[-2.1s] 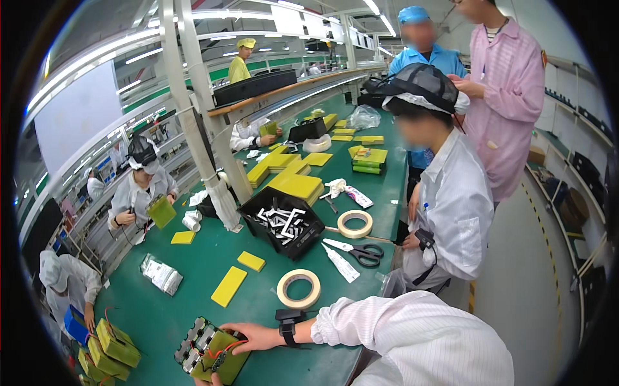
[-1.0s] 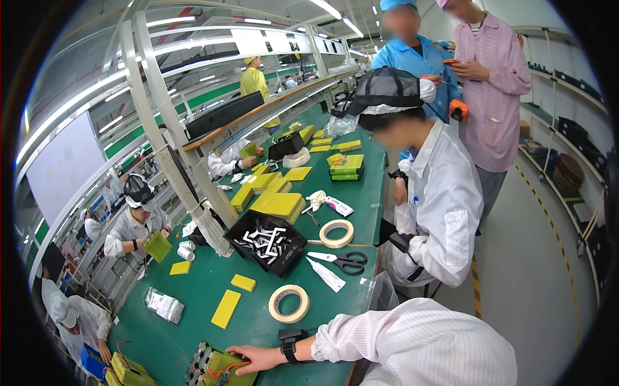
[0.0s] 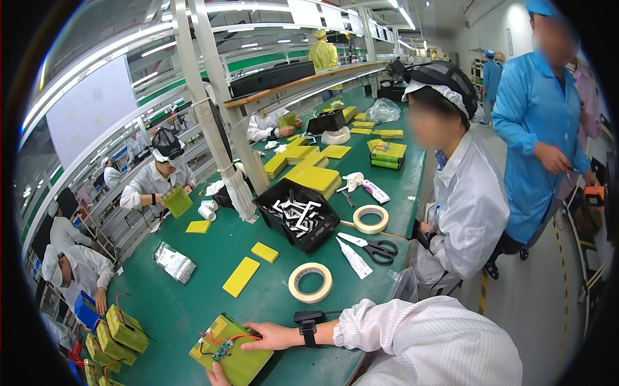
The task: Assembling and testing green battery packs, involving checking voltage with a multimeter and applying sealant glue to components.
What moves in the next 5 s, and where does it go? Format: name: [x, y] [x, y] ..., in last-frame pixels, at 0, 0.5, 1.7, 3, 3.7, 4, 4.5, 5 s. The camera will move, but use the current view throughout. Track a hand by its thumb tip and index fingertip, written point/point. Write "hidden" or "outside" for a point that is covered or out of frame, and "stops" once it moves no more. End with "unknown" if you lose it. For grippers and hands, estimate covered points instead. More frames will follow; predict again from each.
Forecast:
green battery pack with circuit board and wires: [230, 353] [235, 358] outside [214, 385] stops
left hand: [214, 362]/[210, 352] [218, 370]/[222, 364] outside outside [334, 347]/[329, 343] [339, 339]/[336, 336] [341, 342]/[338, 339] outside
right hand: [244, 348]/[241, 329] [246, 354]/[252, 340] [236, 384]/[240, 373] [246, 359]/[246, 362] [263, 350]/[259, 351] [266, 347]/[262, 349] [267, 351]/[264, 351] [282, 358]/[274, 355]

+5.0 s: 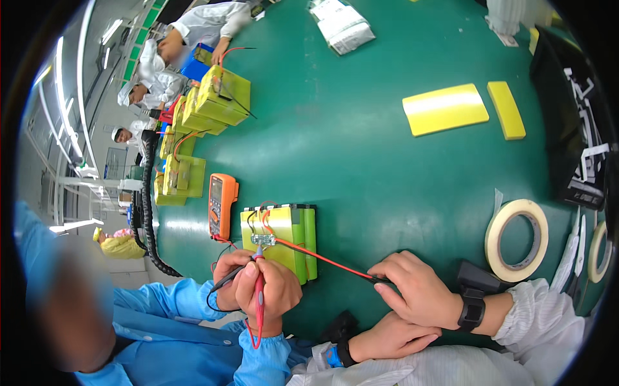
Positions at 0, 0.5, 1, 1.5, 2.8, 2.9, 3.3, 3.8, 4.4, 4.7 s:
green battery pack with circuit board and wires: [281, 240] [281, 240] [281, 240] [281, 240] [281, 240] [281, 240] [281, 240] [281, 240] [292, 230] [291, 228]
left hand: [267, 266]/[259, 259] [252, 269]/[261, 269] [254, 272]/[263, 269] [277, 248]/[269, 250] [317, 243]/[308, 248] [422, 319]/[419, 315] [438, 322]/[441, 319] [359, 327]/[370, 318] [258, 217]/[267, 217] [261, 216]/[273, 214]
right hand: [380, 286]/[377, 272] [381, 290]/[376, 277] [386, 289]/[379, 276] [389, 282]/[379, 273] [400, 265]/[391, 258] [393, 268]/[386, 262] [387, 274]/[382, 264] [385, 271]/[379, 254] [311, 241]/[330, 211] [303, 240]/[323, 209]

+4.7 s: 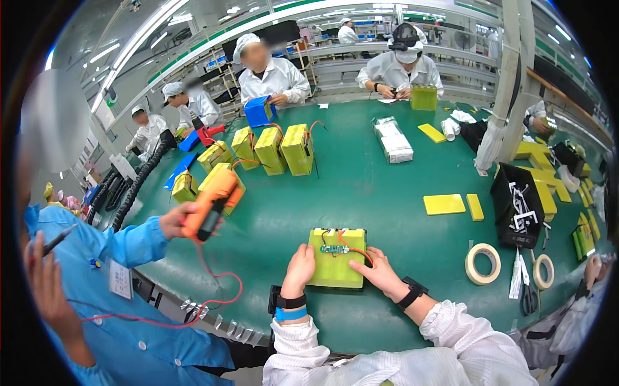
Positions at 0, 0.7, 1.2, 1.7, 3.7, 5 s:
green battery pack with circuit board and wires: [337, 258] [387, 255] [393, 248] [391, 249] [389, 260] [380, 258]
left hand: [309, 245]/[311, 250] [359, 252]/[356, 246] [367, 261]/[362, 243] [374, 265]/[358, 232] [370, 282]/[358, 249] [354, 273]/[355, 256]
right hand: [352, 263]/[360, 252] [401, 270]/[416, 229] [407, 269]/[419, 225] [407, 274]/[421, 231] [402, 284]/[415, 243] [398, 281]/[410, 240]

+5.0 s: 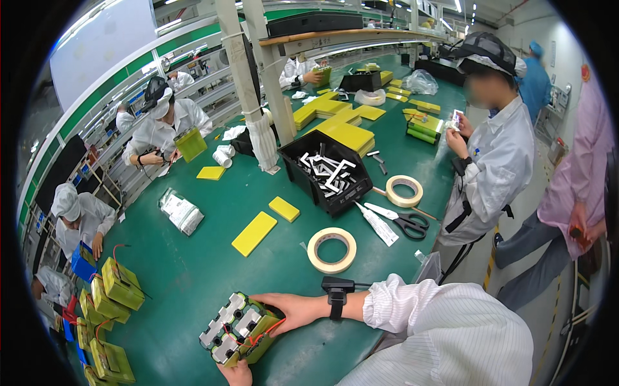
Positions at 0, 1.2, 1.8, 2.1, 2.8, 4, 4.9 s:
green battery pack with circuit board and wires: [242, 332] [243, 334] [255, 331] [257, 331] [262, 336] [257, 339] [252, 339]
left hand: [243, 354]/[230, 340] [239, 358]/[223, 342] [227, 341]/[226, 330] [227, 339]/[232, 332] [234, 342]/[245, 347] [229, 346]/[217, 335] [247, 351]/[245, 344]
right hand: [274, 334]/[247, 296] [275, 339]/[251, 301] [269, 325]/[258, 298] [270, 322]/[264, 304] [272, 329]/[268, 313] [278, 308]/[271, 304] [278, 347]/[271, 346]

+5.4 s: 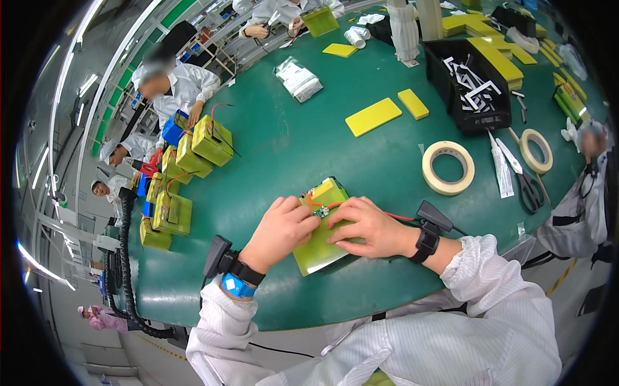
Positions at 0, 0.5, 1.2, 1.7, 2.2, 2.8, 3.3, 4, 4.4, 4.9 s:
left hand: [307, 231]/[312, 225] [311, 231]/[317, 226] [310, 226]/[313, 220] [310, 235]/[312, 223] [315, 252]/[321, 238] [307, 235]/[306, 225] [328, 264]/[300, 216] [332, 279]/[308, 228] [332, 278]/[305, 225] [331, 279]/[301, 220]
right hand: [343, 245]/[335, 243] [343, 244]/[335, 242] [342, 246]/[337, 242] [342, 244]/[336, 241] [343, 244]/[335, 241] [350, 243]/[339, 240] [361, 241]/[347, 237] [364, 234]/[348, 228] [364, 231]/[348, 223] [365, 230]/[349, 220]

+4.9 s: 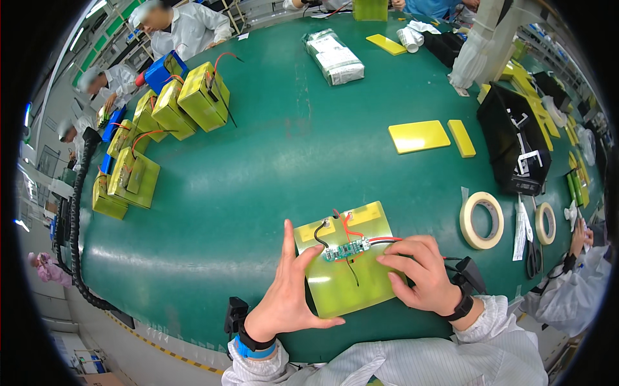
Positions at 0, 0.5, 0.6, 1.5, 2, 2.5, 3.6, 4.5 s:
green battery pack with circuit board and wires: [348, 259] [350, 257] [352, 253] [348, 252] [369, 231] [347, 239] [361, 233] [356, 242]
left hand: [342, 319]/[322, 245] [339, 316]/[320, 236] [340, 316]/[320, 232] [326, 324]/[297, 224] [319, 304]/[290, 213] [311, 295]/[282, 215] [310, 273]/[284, 216] [304, 269]/[279, 210]
right hand: [395, 272]/[385, 260] [394, 264]/[390, 236] [394, 262]/[395, 226] [375, 257]/[378, 223] [365, 254]/[367, 224] [366, 257]/[371, 211] [362, 248]/[365, 208] [360, 252]/[360, 210]

